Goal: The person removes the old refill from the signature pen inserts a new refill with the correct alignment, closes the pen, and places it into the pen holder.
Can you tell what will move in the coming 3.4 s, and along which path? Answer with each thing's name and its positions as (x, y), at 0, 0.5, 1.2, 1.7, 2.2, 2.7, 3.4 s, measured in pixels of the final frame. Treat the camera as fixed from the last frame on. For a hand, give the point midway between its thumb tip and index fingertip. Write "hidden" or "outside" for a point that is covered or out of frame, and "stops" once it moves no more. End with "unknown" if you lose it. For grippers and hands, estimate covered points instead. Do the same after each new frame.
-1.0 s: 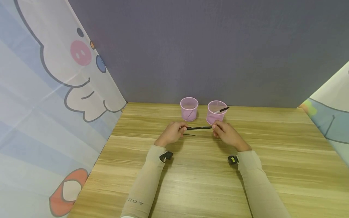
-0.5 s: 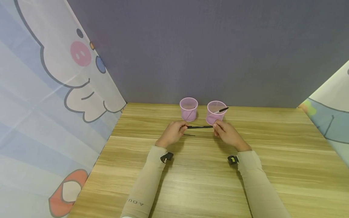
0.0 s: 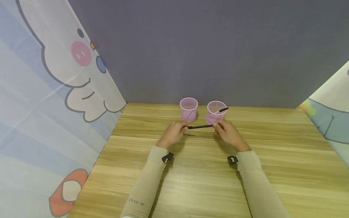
black signature pen: (201, 127) (203, 125) (207, 121) (211, 114) (224, 105) (223, 109) (217, 114)
left hand: (188, 129) (190, 128) (193, 125) (189, 120) (182, 113) (175, 110) (172, 106)
right hand: (216, 128) (217, 125) (221, 118) (229, 112) (242, 105) (239, 106) (229, 110)

